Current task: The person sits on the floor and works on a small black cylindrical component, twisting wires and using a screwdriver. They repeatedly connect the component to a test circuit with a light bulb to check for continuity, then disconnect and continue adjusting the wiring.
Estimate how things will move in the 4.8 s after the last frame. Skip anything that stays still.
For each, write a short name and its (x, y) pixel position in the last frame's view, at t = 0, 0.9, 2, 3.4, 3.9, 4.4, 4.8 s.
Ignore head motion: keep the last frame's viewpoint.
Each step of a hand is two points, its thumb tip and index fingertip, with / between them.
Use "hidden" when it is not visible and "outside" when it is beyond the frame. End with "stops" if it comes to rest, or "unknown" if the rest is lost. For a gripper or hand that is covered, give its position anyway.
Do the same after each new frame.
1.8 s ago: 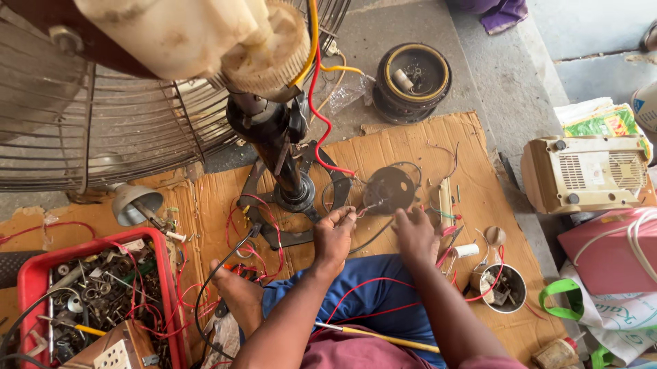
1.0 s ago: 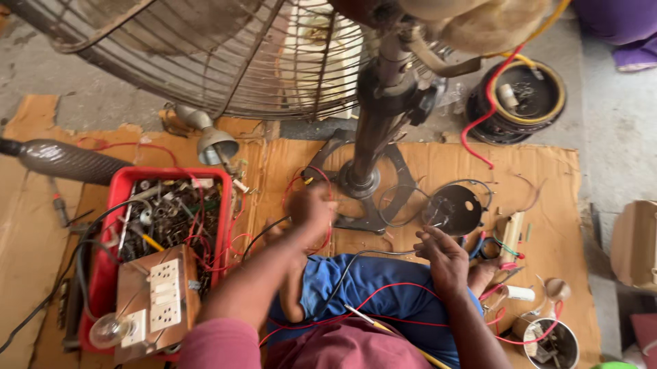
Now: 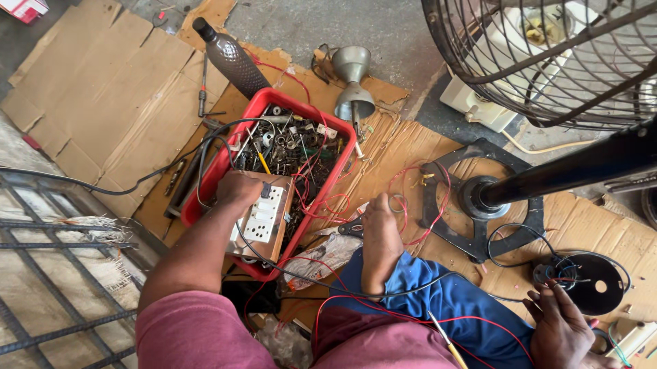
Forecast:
left hand: (258, 180)/(255, 181) (273, 189)/(249, 179) (271, 179)/(260, 180) (269, 183)/(258, 187) (279, 178)/(263, 181) (284, 184)/(265, 179) (285, 186)/(268, 185)
right hand: (549, 288)/(551, 278) (553, 295)/(555, 284) (550, 291)/(551, 280) (542, 292)/(545, 279) (550, 302)/(557, 280) (558, 294)/(563, 283) (558, 292)/(564, 282)

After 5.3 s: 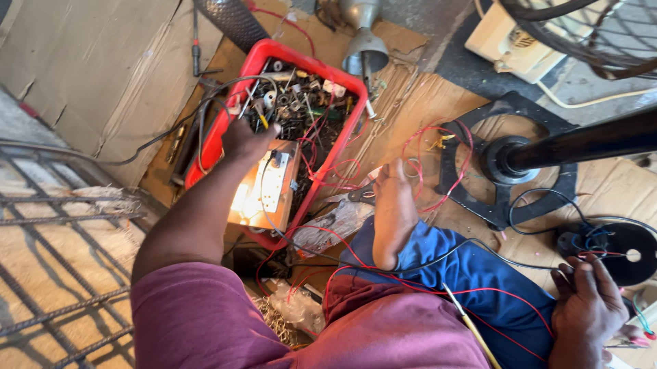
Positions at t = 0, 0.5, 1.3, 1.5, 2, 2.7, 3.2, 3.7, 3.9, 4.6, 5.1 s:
left hand: (282, 124)/(250, 126) (406, 200)/(404, 196) (473, 266)/(472, 256) (469, 260)/(468, 252) (306, 177)/(306, 174) (284, 162)/(264, 163) (281, 190)/(249, 159) (289, 191)/(250, 155) (295, 193)/(253, 150) (289, 149)/(269, 148) (275, 153)/(262, 150)
right hand: (583, 263)/(587, 253) (568, 270)/(574, 253) (539, 258)/(542, 243) (542, 261)/(546, 246) (558, 253)/(561, 242) (561, 256)/(563, 246) stops

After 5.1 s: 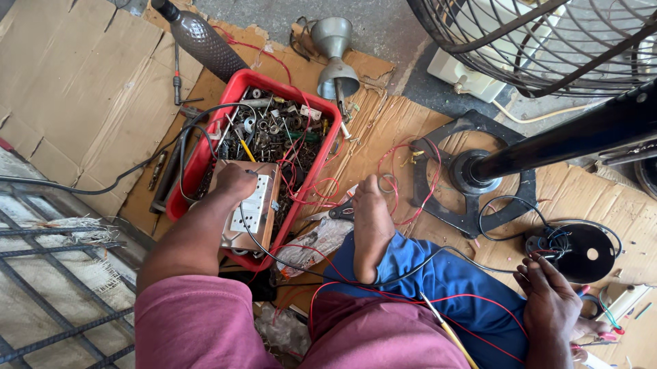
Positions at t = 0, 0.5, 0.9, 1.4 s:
left hand: (256, 176)/(243, 173) (255, 174)/(238, 173) (268, 174)/(241, 176) (284, 165)/(227, 161)

